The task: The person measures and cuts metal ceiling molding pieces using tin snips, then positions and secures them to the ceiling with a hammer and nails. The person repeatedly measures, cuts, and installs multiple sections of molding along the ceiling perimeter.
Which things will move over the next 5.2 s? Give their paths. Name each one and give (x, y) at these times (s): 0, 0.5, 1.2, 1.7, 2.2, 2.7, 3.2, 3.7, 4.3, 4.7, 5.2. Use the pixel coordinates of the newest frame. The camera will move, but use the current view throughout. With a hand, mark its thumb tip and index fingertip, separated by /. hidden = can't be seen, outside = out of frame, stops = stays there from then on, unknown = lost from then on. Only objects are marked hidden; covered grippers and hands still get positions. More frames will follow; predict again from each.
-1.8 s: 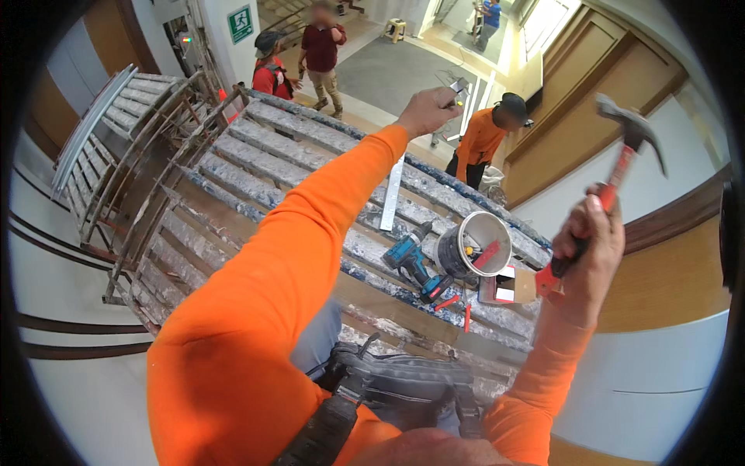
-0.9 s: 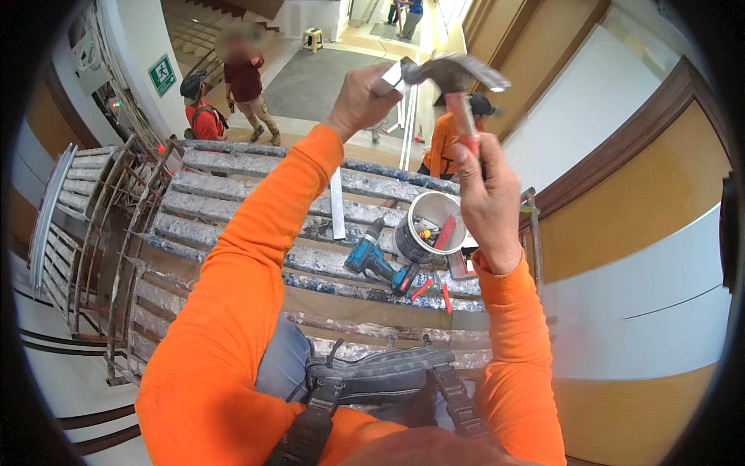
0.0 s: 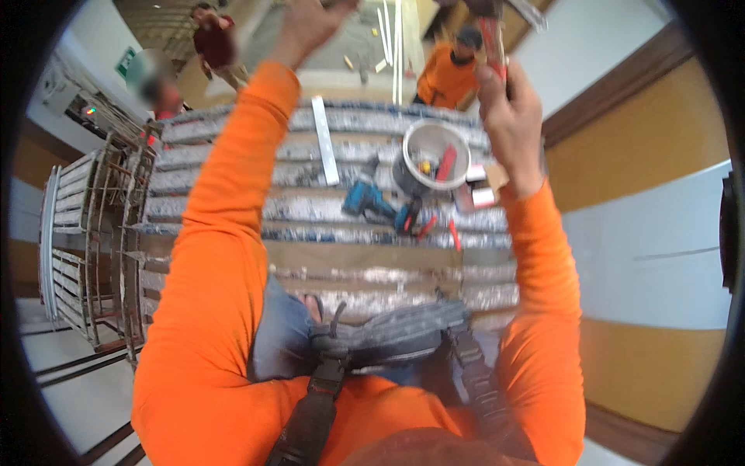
claw hammer with red and black handle: (495, 52) (466, 221) (489, 294) stops
red-handled tin snips: (441, 226) (441, 226) (441, 226) (448, 219) (467, 169) (457, 157) (456, 175) (436, 199) (451, 178) (441, 170) (476, 151)
short silver metal channel piece: hidden hidden (346, 85) (399, 90) (414, 117) (419, 130) (416, 147) (411, 168) (374, 139) (361, 129) (360, 117)
right hand: (479, 69)/(479, 77) (462, 259)/(470, 259) (437, 235)/(463, 224) (433, 232)/(457, 227) (439, 181)/(434, 175) (430, 171)/(421, 160) (426, 179)/(421, 182) (417, 189)/(414, 202) (434, 182)/(430, 184) (427, 175)/(425, 183) (465, 151)/(477, 143)

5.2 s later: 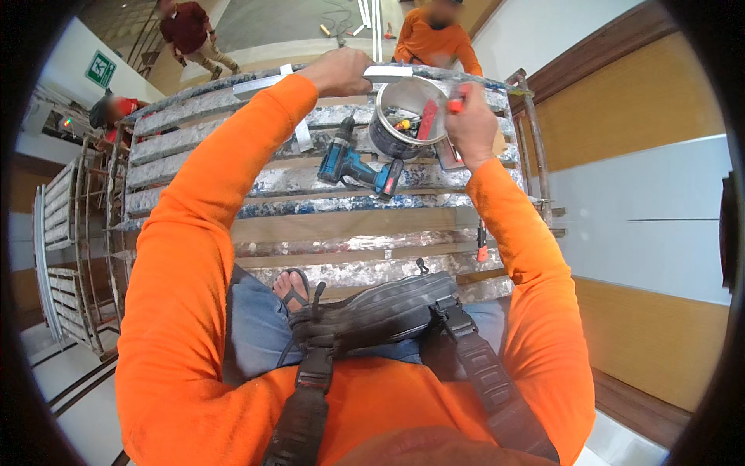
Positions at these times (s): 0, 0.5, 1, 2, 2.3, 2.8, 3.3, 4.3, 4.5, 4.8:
claw hammer with red and black handle: (481, 233) (481, 233) (481, 233) (481, 233) (481, 233) (481, 233) (481, 233) (496, 207) (504, 145) (526, 32)
red-handled tin snips: (454, 99) (489, 139) (435, 190) (424, 186) stops
short silver metal channel piece: (326, 77) (344, 56) (256, 123) (348, 68) (381, 65) (401, 73) (382, 51) (359, 61) (359, 38) (357, 23)
left hand: (366, 85)/(367, 75) (357, 72)/(344, 62) (288, 122)/(273, 124) (369, 23)/(336, 37) (375, 2)/(365, 8) outside/(388, 9) (398, 40)/(391, 26) (342, 68)/(357, 48) (364, 59)/(363, 50) (367, 42)/(365, 37)
right hand: (444, 103)/(458, 94) (470, 134)/(477, 135) (424, 190)/(454, 184) (352, 103)/(361, 87) (377, 89)/(377, 87) (406, 80)/(393, 92) (385, 85)/(382, 81) (490, 208)/(491, 209) (497, 155)/(489, 161) (495, 64)/(485, 65)

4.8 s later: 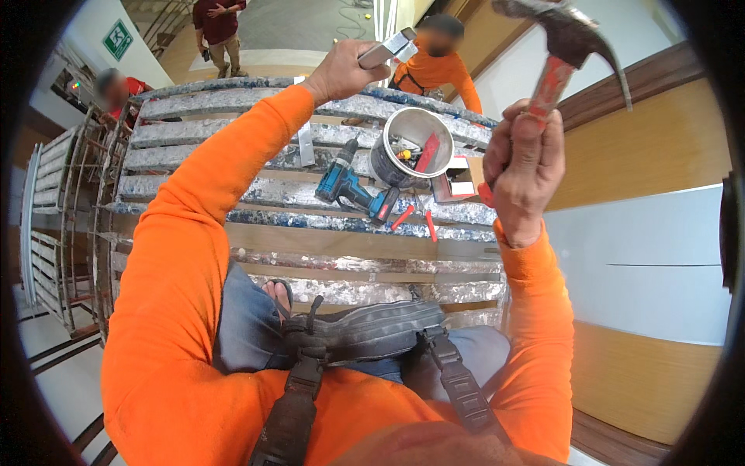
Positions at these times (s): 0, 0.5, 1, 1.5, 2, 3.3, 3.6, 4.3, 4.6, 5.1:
claw hammer with red and black handle: (542, 99) (510, 116) (470, 244) (463, 253) stops
short silver metal channel piece: (382, 52) (381, 49) (323, 89) (421, 131) (579, 362) hidden hidden hidden hidden hidden
left hand: (388, 73)/(386, 67) (372, 67)/(371, 66) (346, 36)/(342, 47) (423, 74)/(421, 94) (525, 308)/(491, 280) unknown
right hand: (507, 118)/(497, 116) (498, 128)/(491, 138) (463, 252)/(471, 249) (448, 222)/(458, 199) (544, 423)/(583, 393) unknown

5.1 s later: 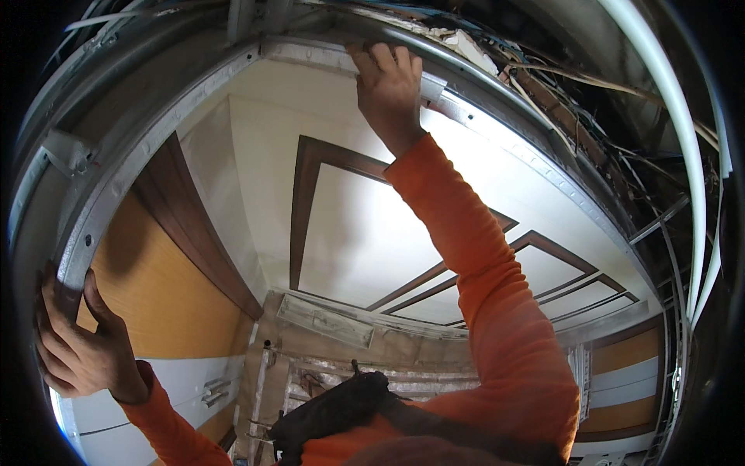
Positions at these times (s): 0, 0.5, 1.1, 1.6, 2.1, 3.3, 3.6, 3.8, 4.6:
short silver metal channel piece: (361, 64) (360, 65) (357, 68) (352, 68) (306, 264) (447, 456) outside outside outside
left hand: (81, 273)/(46, 278) (78, 273)/(43, 277) (85, 276)/(49, 280) (84, 278)/(49, 282) (284, 318)/(261, 280) (465, 457)/(462, 456) outside outside outside
right hand: (366, 70)/(352, 49) (361, 73)/(347, 51) (356, 81)/(348, 55) (361, 76)/(353, 55) (323, 266)/(303, 252) (427, 348)/(422, 347) (403, 420)/(399, 420) (347, 445)/(335, 448) (336, 449)/(323, 452)

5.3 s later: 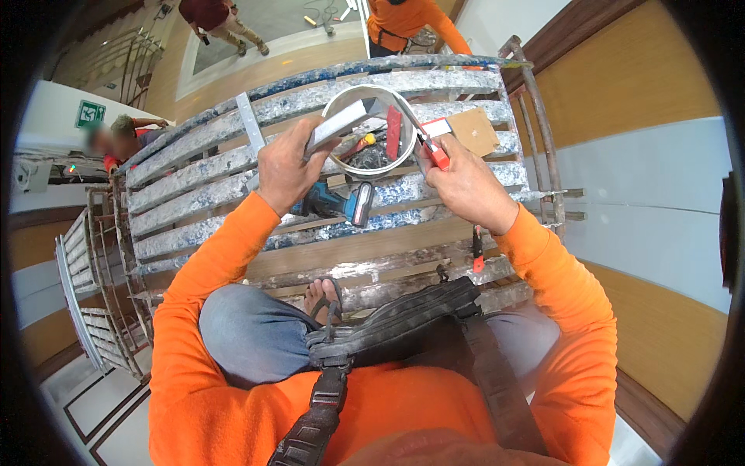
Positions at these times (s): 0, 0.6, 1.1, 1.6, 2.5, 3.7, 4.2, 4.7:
short silver metal channel piece: (326, 130) (342, 133) (342, 131) (342, 137) (347, 138) (359, 156) (339, 133) (340, 138)
left hand: (334, 145)/(324, 124) (339, 144)/(342, 118) (340, 139)/(334, 119) (337, 139)/(336, 118) (336, 141)/(347, 118) (354, 150)/(358, 125) (340, 135)/(344, 112) (334, 134)/(340, 110)
right hand: (432, 169)/(431, 156) (424, 167)/(432, 146) (441, 162)/(448, 138) (432, 159)/(445, 140) (431, 146)/(443, 123) (410, 163)/(420, 136) (430, 153)/(430, 119) (416, 160)/(413, 116)

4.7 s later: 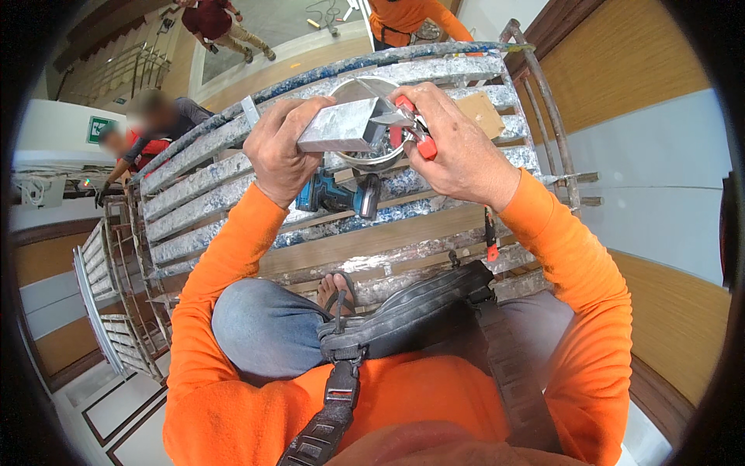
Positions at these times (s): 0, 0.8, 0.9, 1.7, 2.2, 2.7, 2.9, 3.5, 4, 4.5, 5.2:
red-handled tin snips: (404, 119) (412, 115) (409, 117) (421, 114) (400, 111) (408, 120) (407, 107) (406, 119) (407, 120) (396, 113) (398, 116)
short silver metal channel piece: (332, 126) (323, 119) (324, 123) (336, 125) (327, 125) (334, 144) (324, 119) (326, 116) (308, 104) (308, 106) (315, 109)
left hand: (327, 124)/(328, 99) (319, 120)/(318, 99) (321, 122)/(319, 100) (331, 125)/(331, 101) (321, 121)/(322, 95) (345, 137)/(338, 111) (344, 130)/(333, 117) (321, 124)/(322, 102) (300, 110)/(293, 84) (292, 115)/(291, 87) (295, 114)/(294, 90)
right hand: (410, 142)/(401, 98) (423, 139)/(418, 105) (418, 138)/(414, 105) (414, 126)/(418, 96) (400, 133)/(383, 81) (408, 136)/(405, 98) (404, 130)/(401, 87) (404, 152)/(391, 98) (402, 148)/(398, 115) (387, 140)/(399, 110) (392, 138)/(402, 120)

